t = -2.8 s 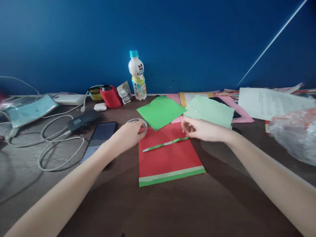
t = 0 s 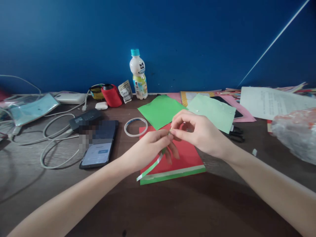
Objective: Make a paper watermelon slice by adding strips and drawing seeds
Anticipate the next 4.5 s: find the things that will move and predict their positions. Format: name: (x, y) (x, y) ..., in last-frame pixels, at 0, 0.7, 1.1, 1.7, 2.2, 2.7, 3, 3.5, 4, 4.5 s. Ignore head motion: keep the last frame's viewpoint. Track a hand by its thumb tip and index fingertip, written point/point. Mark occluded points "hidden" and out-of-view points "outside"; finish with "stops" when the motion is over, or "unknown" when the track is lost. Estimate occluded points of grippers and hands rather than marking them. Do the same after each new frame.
thin green paper strip: (158, 160) (158, 156) (158, 157) (156, 159) (170, 130) (156, 154) (166, 128) (167, 130) (168, 133) (168, 133)
left hand: (173, 138)/(177, 149) (170, 134)/(179, 139) (171, 134)/(174, 149) (170, 135)/(177, 142) (169, 135)/(174, 140) (169, 133)/(172, 139) (168, 136)/(174, 140) (167, 138)/(177, 138) (166, 138)/(174, 143) (166, 140)/(176, 141)
right hand: (172, 131)/(174, 134) (180, 121)/(172, 120) (170, 132)/(168, 129) (170, 129)/(169, 131) (174, 123)/(171, 125) (174, 127)/(167, 128) (173, 130)/(164, 131) (174, 132)/(165, 134) (174, 134)/(166, 136) (174, 135)/(165, 134)

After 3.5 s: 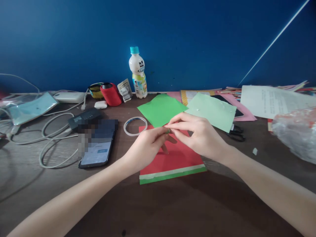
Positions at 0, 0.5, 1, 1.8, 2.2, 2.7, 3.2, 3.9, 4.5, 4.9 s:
thin green paper strip: (166, 129) (168, 132) (168, 132) (170, 133) (170, 133) (171, 133) (169, 131) (170, 135) (168, 132) (162, 131)
left hand: (167, 137)/(177, 137) (166, 137)/(174, 143) (166, 139)/(176, 141) (168, 140)/(175, 148) (169, 141)/(176, 146) (170, 139)/(178, 145) (169, 137)/(173, 142) (166, 134)/(168, 134) (163, 138)/(164, 142) (164, 135)/(165, 139)
right hand: (174, 131)/(165, 133) (174, 133)/(166, 135) (174, 134)/(165, 133) (176, 134)/(166, 134) (176, 134)/(166, 134) (177, 134)/(168, 136) (193, 108)/(193, 117) (174, 130)/(168, 127) (189, 114)/(183, 115) (174, 130)/(169, 131)

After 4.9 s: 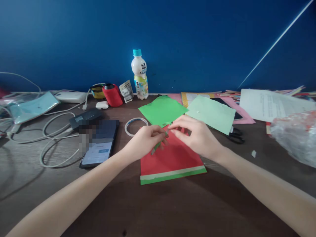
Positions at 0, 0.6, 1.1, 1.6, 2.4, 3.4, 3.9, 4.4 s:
thin green paper strip: (164, 132) (168, 134) (169, 134) (170, 133) (171, 136) (175, 137) (171, 137) (171, 139)
left hand: (165, 136)/(166, 140) (165, 139)/(172, 139) (166, 138)/(172, 139) (167, 138)/(171, 139) (166, 135)/(165, 136) (168, 136)/(168, 139) (160, 132)/(161, 134) (165, 139)/(168, 141)
right hand: (175, 131)/(170, 132) (173, 135)/(168, 137) (174, 136)/(168, 138) (180, 128)/(175, 131) (172, 139)/(169, 136) (174, 141)/(172, 145) (174, 139)/(172, 146) (176, 142)/(171, 149)

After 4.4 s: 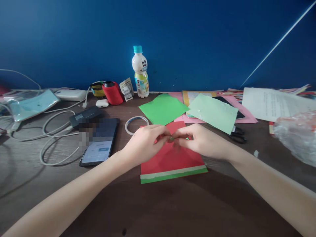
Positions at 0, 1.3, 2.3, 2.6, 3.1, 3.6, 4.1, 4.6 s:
thin green paper strip: (171, 138) (183, 144) (177, 135) (176, 133) (178, 136) (182, 142) (179, 131) (180, 130)
white tape roll: (137, 125) (133, 116) (129, 113) stops
red paper with green edge: (171, 152) (165, 145) (182, 161) stops
left hand: (166, 138)/(168, 140) (147, 124)/(148, 127) (178, 125)/(176, 138) (177, 132)/(175, 139) (163, 126)/(161, 131) (162, 125)/(160, 130) (159, 132)/(162, 133) (90, 141)/(82, 127)
right hand: (177, 141)/(172, 149) (188, 143)/(191, 151) (187, 133)/(184, 141) (187, 134)/(182, 140) (185, 139)/(178, 139) (178, 140)/(176, 144) (181, 132)/(184, 137) (182, 131)/(183, 136)

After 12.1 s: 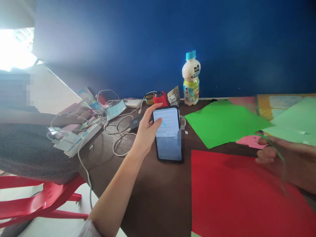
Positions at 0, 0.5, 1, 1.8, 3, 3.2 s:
right hand: (273, 145)/(264, 140) (273, 144)/(263, 139) (270, 143)/(265, 139) stops

